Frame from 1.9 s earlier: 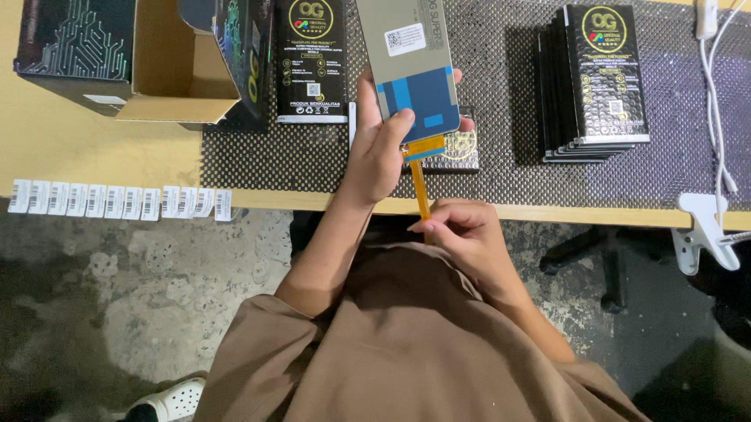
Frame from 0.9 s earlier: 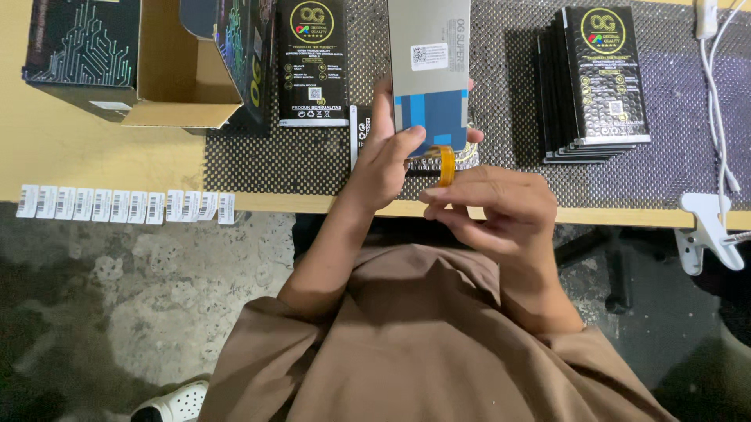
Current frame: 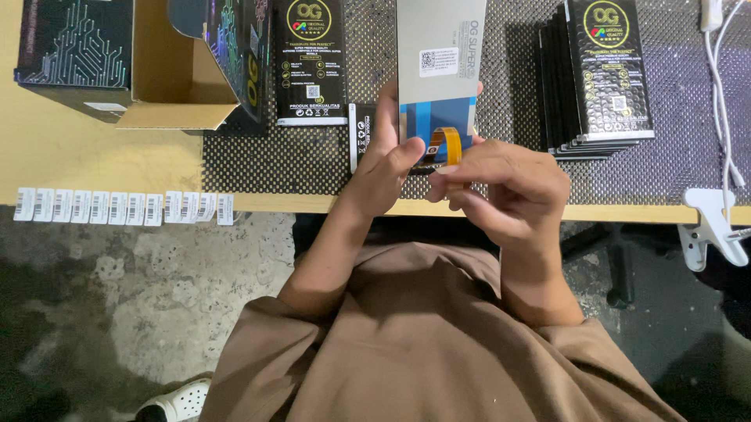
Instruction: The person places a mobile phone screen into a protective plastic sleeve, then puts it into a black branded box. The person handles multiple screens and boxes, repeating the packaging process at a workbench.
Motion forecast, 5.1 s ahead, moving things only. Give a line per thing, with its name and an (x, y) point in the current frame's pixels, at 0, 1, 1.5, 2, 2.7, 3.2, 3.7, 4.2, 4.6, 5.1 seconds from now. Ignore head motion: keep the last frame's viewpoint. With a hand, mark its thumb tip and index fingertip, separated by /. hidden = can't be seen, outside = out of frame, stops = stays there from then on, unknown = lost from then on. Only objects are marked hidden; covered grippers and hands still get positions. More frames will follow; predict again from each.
phone screen with orange flex cable: (439, 70) (492, 73) (505, 91) (502, 94) (474, 74) (466, 63) (471, 66) (459, 64) (438, 64) (435, 66)
left hand: (422, 137)/(422, 72) (478, 169)/(441, 91) (455, 184)/(466, 169) (451, 184)/(464, 164) (455, 172)/(449, 166) (450, 161)/(441, 158) (434, 158)/(430, 160) (418, 159)/(413, 154) (427, 144)/(437, 153) (413, 146)/(426, 143)
right hand: (444, 186)/(444, 177) (480, 123)/(479, 100) (556, 76)/(553, 49) (586, 7)/(584, 3) (459, 144)/(461, 147) (405, 238)/(407, 240) (399, 240)/(392, 241) (399, 247)/(395, 247) (374, 262)/(367, 254) (356, 279)/(361, 264)

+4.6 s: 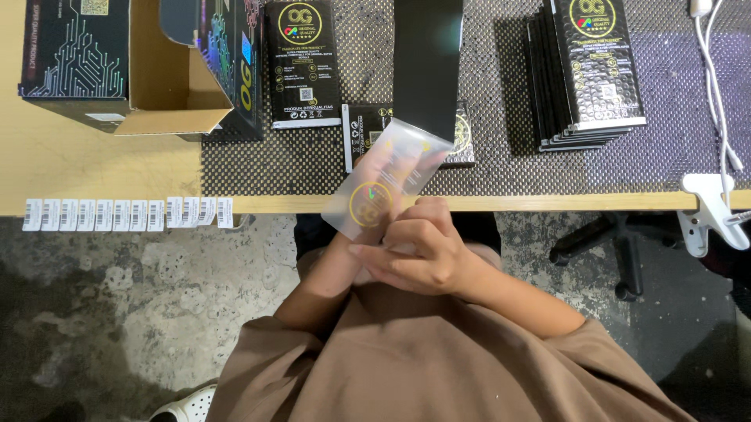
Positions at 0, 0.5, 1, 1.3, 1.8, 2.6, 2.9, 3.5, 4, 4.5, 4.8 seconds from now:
phone screen with orange flex cable: (426, 66) (426, 67) (430, 64) (464, 86) (462, 88) (462, 85) (457, 84) (463, 86) (471, 102) (474, 90) (482, 99)
left hand: (420, 145)/(430, 154) (408, 148)/(421, 144) (419, 150)/(433, 151) (424, 163)/(428, 167) (443, 180)/(434, 143) (443, 183)/(432, 141) (446, 180)/(432, 138) (438, 179)/(432, 143) (441, 185)/(442, 157) (444, 182)/(436, 142) (451, 190)/(445, 150)
right hand: (370, 264)/(363, 256) (350, 281)/(355, 266) (410, 314)/(402, 305) (562, 160)/(561, 190) (605, 161)/(600, 161) (628, 195)/(617, 191) (618, 208)/(618, 207) (631, 160)/(634, 167) (640, 78)/(641, 88) (466, 203)/(448, 177) (511, 139)/(489, 95)

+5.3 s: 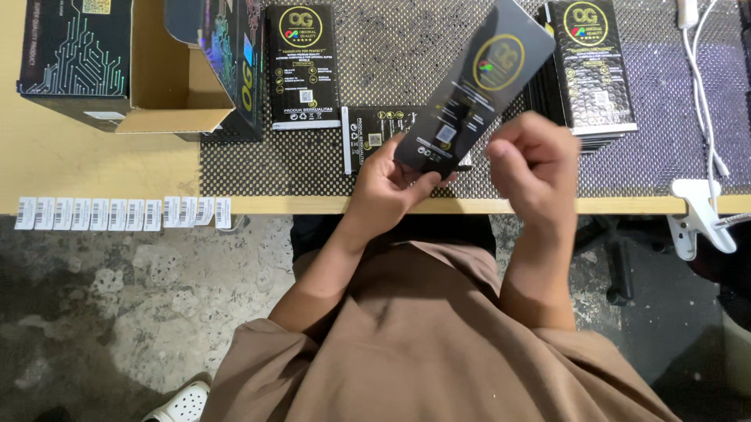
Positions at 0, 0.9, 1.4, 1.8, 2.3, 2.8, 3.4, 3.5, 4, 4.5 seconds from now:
phone screen with orange flex cable: (475, 89) (489, 96) (491, 99) (490, 102) (491, 110) (494, 119) (498, 121) (492, 117) (560, 139) (636, 146)
black OG protective sleeve: (405, 140) (405, 140) (405, 140) (405, 140) (405, 140) (405, 140) (405, 140) (405, 140) (405, 140) (414, 165)
left hand: (441, 177)/(435, 142) (443, 165)/(447, 152) (438, 156)/(449, 169) (442, 165)/(449, 165) (442, 173)/(451, 163) (442, 173)/(447, 172) (446, 177)/(452, 177) (439, 175)/(443, 176) (446, 158)/(456, 104) (458, 205)/(463, 112)
right hand: (489, 140)/(483, 154) (459, 155)/(467, 135) (457, 160)/(467, 139) (460, 160)/(469, 134) (483, 144)/(480, 126) (502, 140)/(484, 140) (522, 142)/(492, 128) (528, 143)/(491, 123) (545, 174)/(565, 145) (609, 176)/(645, 150)

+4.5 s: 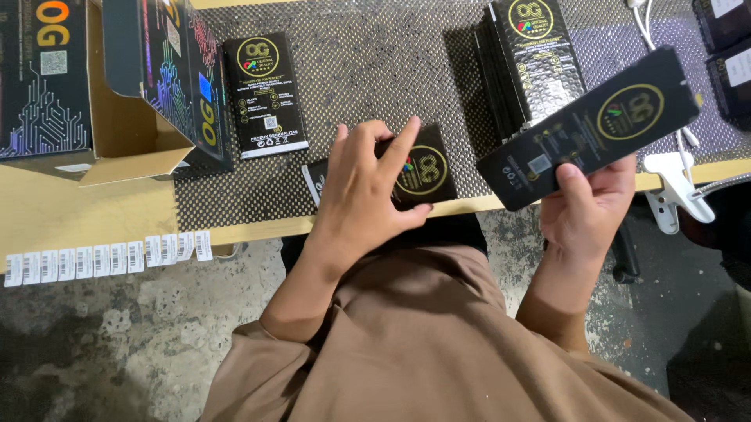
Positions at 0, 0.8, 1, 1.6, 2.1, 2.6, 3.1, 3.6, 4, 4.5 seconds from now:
phone screen with orange flex cable: (589, 129) (509, 125) (528, 123) (417, 144) (353, 98) (351, 114) (330, 110) (335, 114) (341, 116) (358, 129)
black OG protective sleeve: (380, 175) (396, 185) (389, 177) (380, 164) stops
small white barcode sticker: (203, 245) (203, 245) (203, 245) (203, 245) (203, 245) (203, 245) (203, 245) (203, 245) (197, 236) (295, 289)
left hand: (428, 208)/(414, 119) (445, 208)/(420, 134) (435, 201)/(408, 126) (425, 168)/(402, 106) (329, 180)/(377, 135) (351, 193)/(347, 136) (331, 177)/(335, 128) (323, 185)/(322, 138) (341, 189)/(344, 140) (347, 199)/(367, 146)
right hand: (568, 161)/(599, 132) (487, 162)/(517, 124) (508, 154)/(559, 118) (390, 171)/(423, 104) (378, 231)/(398, 160) (410, 282)/(402, 259) (214, 314)/(200, 261) (218, 280)/(195, 244) (213, 274)/(191, 238) (317, 317)/(295, 303)

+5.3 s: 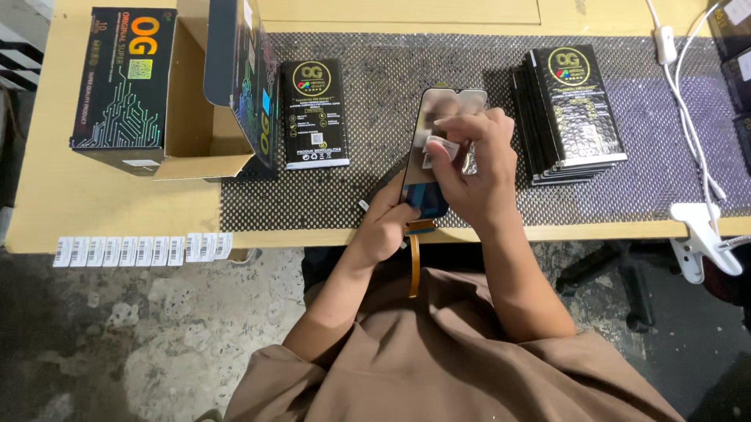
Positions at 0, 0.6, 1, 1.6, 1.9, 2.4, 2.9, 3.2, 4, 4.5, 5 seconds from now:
phone screen with orange flex cable: (440, 152) (438, 153) (436, 154) (434, 158) (421, 150) (430, 154) (485, 156) (543, 177) (592, 179) (531, 185) (458, 210)
black OG protective sleeve: (420, 184) (420, 184) (420, 184) (420, 184) (420, 184) (420, 184) (420, 184) (407, 174) (421, 219) (449, 215) (451, 213)
small white barcode sticker: (442, 145) (440, 142) (433, 142) (429, 144) (417, 135) (426, 146) hidden hidden hidden hidden hidden
left hand: (415, 203)/(433, 156) (417, 208)/(430, 150) (413, 210)/(435, 171) (411, 212)/(428, 163) (405, 203)/(422, 160) (417, 219)/(430, 168) (464, 213)/(461, 154) (462, 195)/(454, 133) (452, 255)/(471, 170) (491, 247)/(484, 155) (486, 240)/(475, 154)
right hand: (431, 141)/(446, 123) (425, 139)/(458, 112) (425, 136)/(499, 89) (454, 141)/(515, 100) (461, 241)/(481, 237) (470, 278)/(447, 243) (455, 224)/(474, 177) (523, 211)/(534, 189) (579, 214)/(598, 190) (531, 210)/(531, 190) (494, 240)/(517, 186)

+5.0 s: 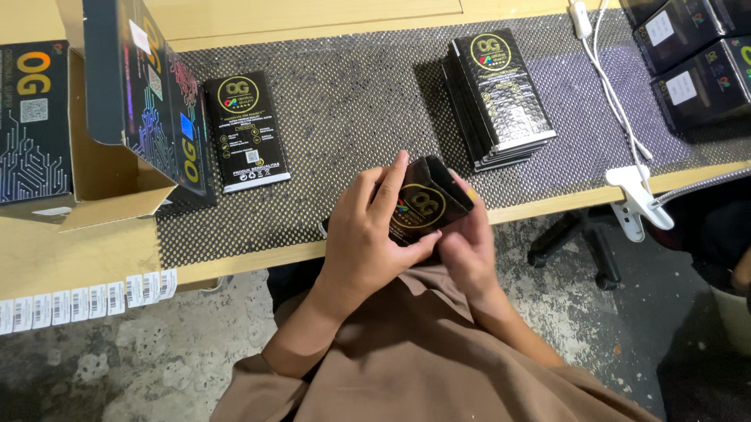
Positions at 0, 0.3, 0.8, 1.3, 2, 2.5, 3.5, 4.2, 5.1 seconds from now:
black OG protective sleeve: (399, 211) (411, 210) (561, 81) (506, 87) stops
black OG protective sleeve: (246, 131) (246, 131) (244, 129) (286, 148) (350, 176) (351, 195) (322, 183) stops
phone screen with orange flex cable: hidden hidden hidden hidden hidden hidden (438, 196) (352, 87) (357, 110)
left hand: (433, 234)/(404, 152) (444, 239)/(376, 140) (335, 184)/(286, 142) (305, 199)/(316, 174) (358, 215)/(336, 137) (349, 231)/(361, 162) (353, 207)/(399, 182) (358, 148)/(368, 153) (352, 154)/(345, 112)
right hand: (442, 232)/(456, 176) (402, 270)/(401, 239) (587, 109)/(606, 59) (506, 98)/(529, 65) (417, 167)/(418, 158) (405, 207)/(399, 220) (498, 167)/(486, 178) (369, 197)/(370, 193) (363, 195)/(366, 203)

